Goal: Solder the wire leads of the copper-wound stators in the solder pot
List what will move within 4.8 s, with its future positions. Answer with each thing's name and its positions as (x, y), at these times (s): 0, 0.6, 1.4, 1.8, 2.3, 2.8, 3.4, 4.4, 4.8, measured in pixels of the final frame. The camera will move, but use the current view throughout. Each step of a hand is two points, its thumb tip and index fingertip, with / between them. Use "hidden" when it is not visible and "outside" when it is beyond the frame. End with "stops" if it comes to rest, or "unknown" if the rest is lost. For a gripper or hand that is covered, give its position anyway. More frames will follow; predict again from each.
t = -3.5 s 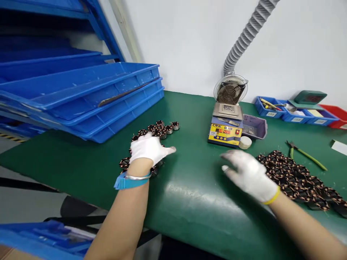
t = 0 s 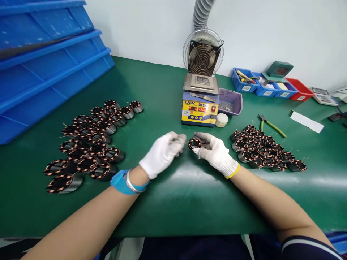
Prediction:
copper-wound stator: (195, 144) (196, 137) (193, 138) (194, 139) (192, 140) (192, 141) (213, 59) (202, 66) (176, 115)
left hand: (182, 137)/(180, 144) (195, 149)/(196, 146) (187, 145)/(179, 146) (190, 144)/(186, 150) (182, 147)/(174, 157) (172, 136)/(168, 139) (191, 139)/(189, 144) (188, 136)/(186, 132) (164, 121)/(168, 124)
right hand: (193, 149)/(194, 134) (196, 140)/(195, 128) (192, 141)/(191, 131) (192, 144)/(195, 128) (191, 147)/(196, 129) (192, 149)/(195, 130) (214, 69)/(214, 50) (201, 73)/(202, 54) (180, 120)/(179, 103)

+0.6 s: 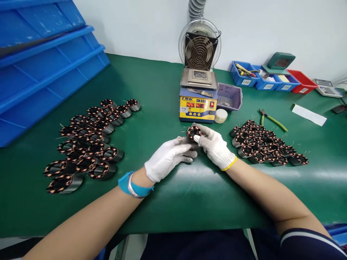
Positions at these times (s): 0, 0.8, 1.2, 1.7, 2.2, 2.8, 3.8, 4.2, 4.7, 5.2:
copper-wound stator: (194, 134) (191, 135) (192, 136) (190, 137) (190, 138) (210, 51) (198, 59) (172, 111) (175, 112) (177, 131)
left hand: (193, 146)/(195, 143) (184, 142)/(176, 143) (188, 141)/(184, 147) (180, 144)/(172, 155) (168, 133)/(165, 137) (189, 136)/(188, 141) (186, 133)/(184, 129) (159, 118)/(165, 121) (179, 134)/(176, 120) (184, 137)/(178, 118)
right hand: (194, 137)/(193, 124) (190, 138)/(190, 128) (190, 141)/(193, 125) (190, 144)/(194, 126) (191, 147)/(193, 127) (211, 63)/(210, 42) (196, 67)/(197, 46) (177, 117)/(176, 99) (172, 117)/(178, 97) (175, 126)/(180, 120)

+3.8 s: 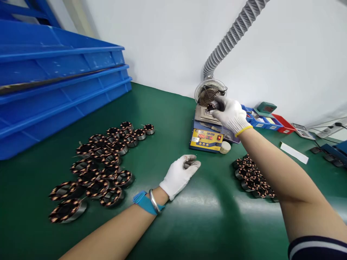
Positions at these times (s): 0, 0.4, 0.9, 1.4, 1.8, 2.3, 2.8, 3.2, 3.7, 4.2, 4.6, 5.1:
copper-wound stator: (214, 107) (191, 144) (193, 145) (192, 161) (222, 104) (217, 107) (218, 106) (227, 109) (278, 213) hidden hidden hidden
left hand: (200, 164)/(196, 158) (184, 151)/(184, 152) (196, 165)/(192, 151) (198, 168)/(192, 149) (203, 176)/(195, 155) (202, 175)/(196, 155) (203, 176)/(196, 155) (202, 174)/(196, 155) (216, 188)/(208, 166) (253, 202)/(244, 169) (253, 200)/(245, 171) (253, 200)/(245, 172)
right hand: (212, 112)/(214, 99) (194, 149)/(194, 133) (191, 149)/(195, 132) (192, 157)/(194, 151) (217, 107)/(219, 103) (213, 110)/(216, 106) (215, 109)/(218, 104) (229, 108)/(228, 106) (282, 211)/(275, 207) (263, 216)/(280, 183) (262, 208)/(277, 184) (260, 199)/(274, 181)

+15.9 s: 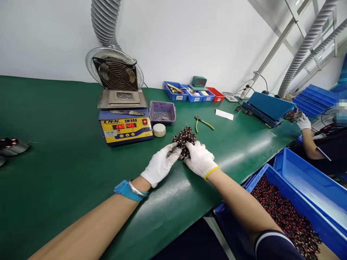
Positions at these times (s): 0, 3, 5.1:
bunch of copper-wound stators: (184, 140) (318, 248) (314, 249)
right hand: (185, 158)/(185, 146) (315, 256)/(329, 246) outside

